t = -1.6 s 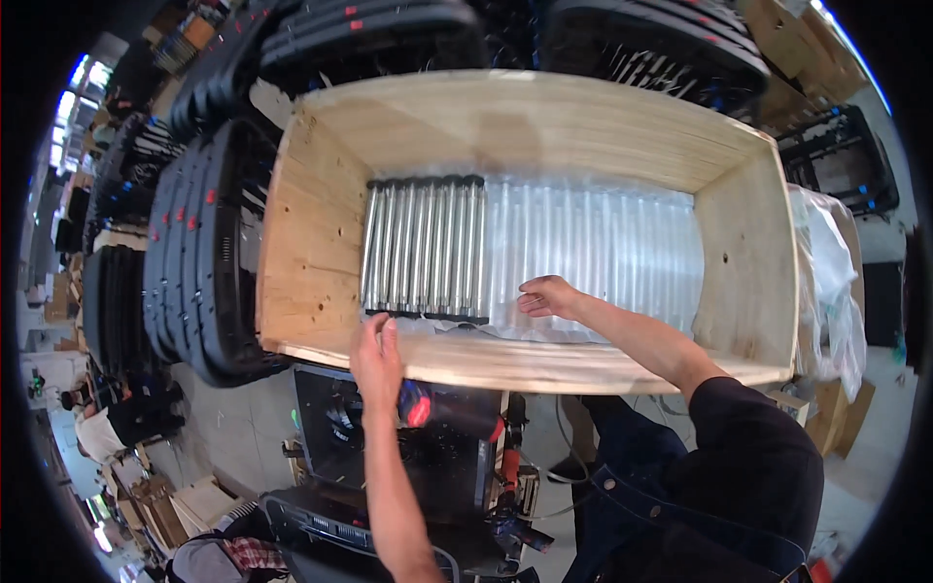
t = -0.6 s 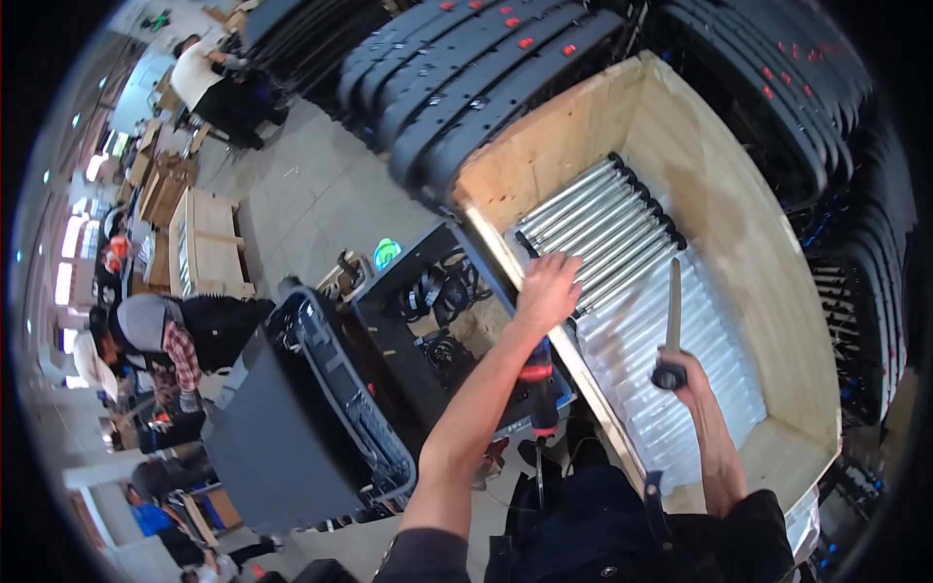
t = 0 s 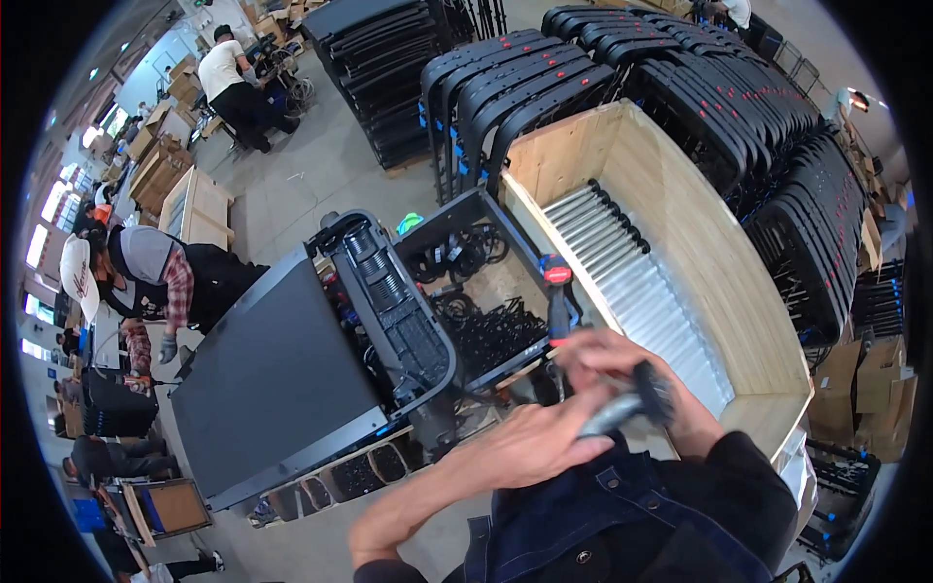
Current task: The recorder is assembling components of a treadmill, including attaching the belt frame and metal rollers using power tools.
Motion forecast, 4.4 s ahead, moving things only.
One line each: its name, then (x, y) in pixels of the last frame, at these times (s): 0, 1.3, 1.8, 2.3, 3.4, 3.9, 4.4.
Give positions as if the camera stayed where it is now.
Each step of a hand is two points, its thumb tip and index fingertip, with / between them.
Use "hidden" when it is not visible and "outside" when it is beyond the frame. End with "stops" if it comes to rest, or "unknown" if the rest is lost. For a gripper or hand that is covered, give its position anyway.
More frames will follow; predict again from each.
metal roller with black pulley: (609, 415) (454, 419) (477, 427) (458, 456) (278, 251) (301, 288) (331, 332)
small black drive belt loop: hidden (459, 287) (483, 371) (451, 412) (329, 199) hidden hidden
left hand: (597, 441)/(596, 388) (466, 407)/(469, 396) (483, 414)/(468, 388) (452, 424)/(438, 400) (285, 279)/(277, 275) (327, 431)/(323, 432) (383, 440)/(380, 443)
right hand: (587, 364)/(566, 366) (469, 272)/(474, 271) (483, 348)/(484, 352) (468, 422)/(480, 405) (304, 195)/(328, 207) (248, 279)/(283, 272) (278, 257)/(308, 255)

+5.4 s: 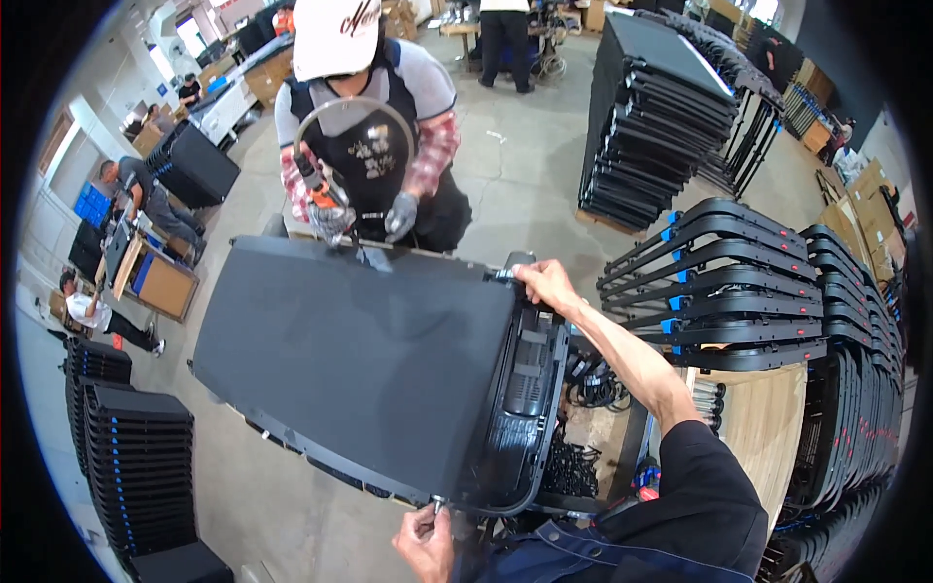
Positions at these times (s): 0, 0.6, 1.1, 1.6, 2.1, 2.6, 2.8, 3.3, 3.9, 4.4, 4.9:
dark gray treadmill running belt: (357, 364) (380, 370) (377, 363) (358, 360) (382, 355) stops
small black bolt: hidden hidden hidden hidden hidden hidden hidden (571, 485) (509, 491) hidden hidden
left hand: (441, 508)/(434, 505) (457, 497)/(446, 498) (393, 499)/(412, 493) (402, 460)/(429, 454) (419, 495)/(415, 485) (437, 476)/(442, 470) (426, 472)/(433, 467) (442, 488)/(464, 482) (454, 475)/(470, 478) (448, 476)/(468, 477) (444, 479)/(462, 482)
right hand: (514, 271)/(522, 288) (525, 265)/(530, 276) (511, 386)/(515, 370) (451, 423)/(477, 405) (545, 441)/(549, 427) (554, 468)/(563, 460) (545, 466)/(553, 453) (570, 481)/(569, 479) (507, 509)/(508, 502) (487, 497)/(487, 489) (481, 495)/(478, 486)

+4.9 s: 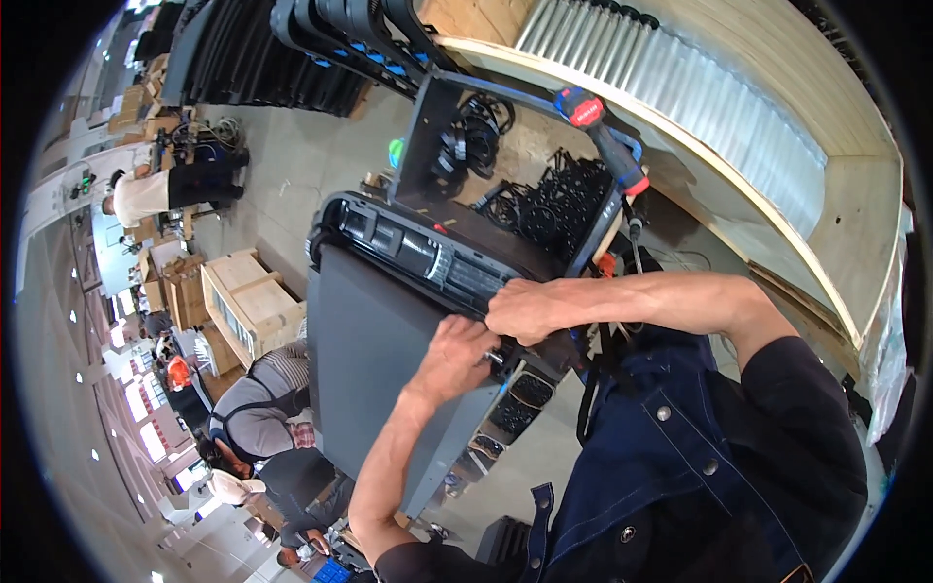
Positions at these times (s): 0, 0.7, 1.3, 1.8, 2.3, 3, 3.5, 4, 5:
blue and red power drill: (595, 127) (595, 127) (599, 112) (645, 236) (630, 240) (598, 227) (587, 225) (592, 205) (575, 120)
left hand: (488, 362)/(496, 346) (499, 355)/(499, 346) (504, 353)/(502, 345) (503, 358)/(504, 350) (502, 357)/(507, 348) (496, 363)/(500, 344) (484, 359)/(492, 332) (451, 389)/(427, 385) (450, 399)/(428, 391)
right hand: (522, 329)/(515, 327) (523, 342)/(520, 336) (591, 145)/(609, 113) (651, 272)/(640, 238) (642, 280)/(626, 258) (619, 260)/(597, 240) (614, 259)/(595, 249) (620, 235)/(594, 218) (588, 258)/(578, 240)

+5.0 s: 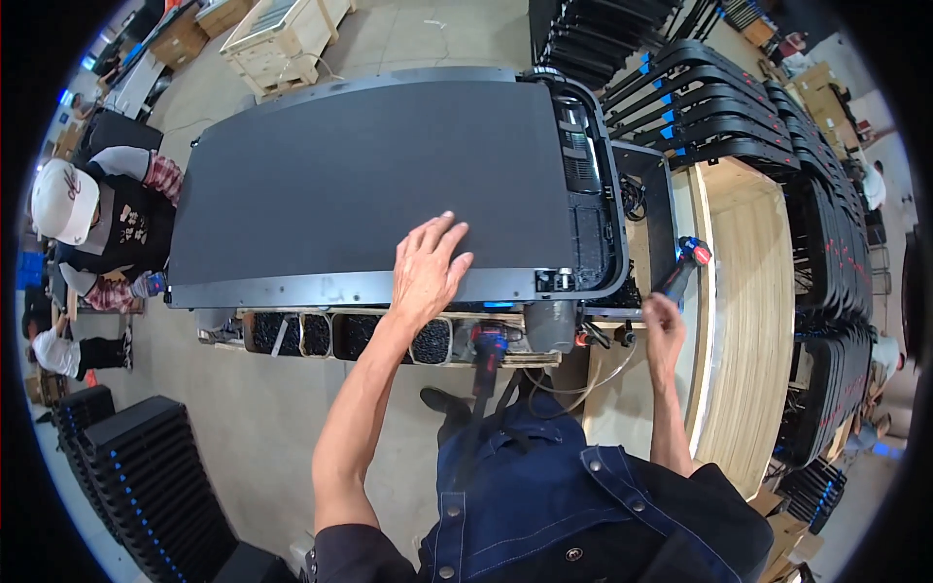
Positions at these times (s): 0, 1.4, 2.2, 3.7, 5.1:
left hand: (465, 254)/(458, 225) (320, 258)/(307, 234) (320, 253)/(308, 233) (312, 262)/(302, 245) (323, 253)/(314, 235)
right hand: (645, 312)/(649, 299) (518, 306)/(515, 300) (491, 266)/(489, 261) (460, 303)/(464, 299) (490, 274)/(480, 272)

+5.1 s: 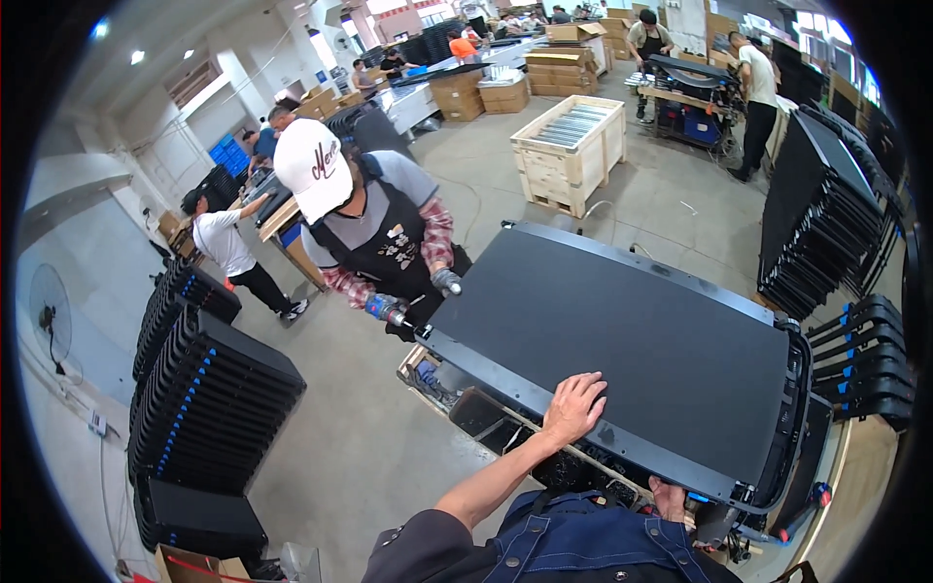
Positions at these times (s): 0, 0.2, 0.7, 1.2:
left hand: (603, 400)/(603, 383) (601, 400)/(601, 383) outside (474, 531)/(471, 524)

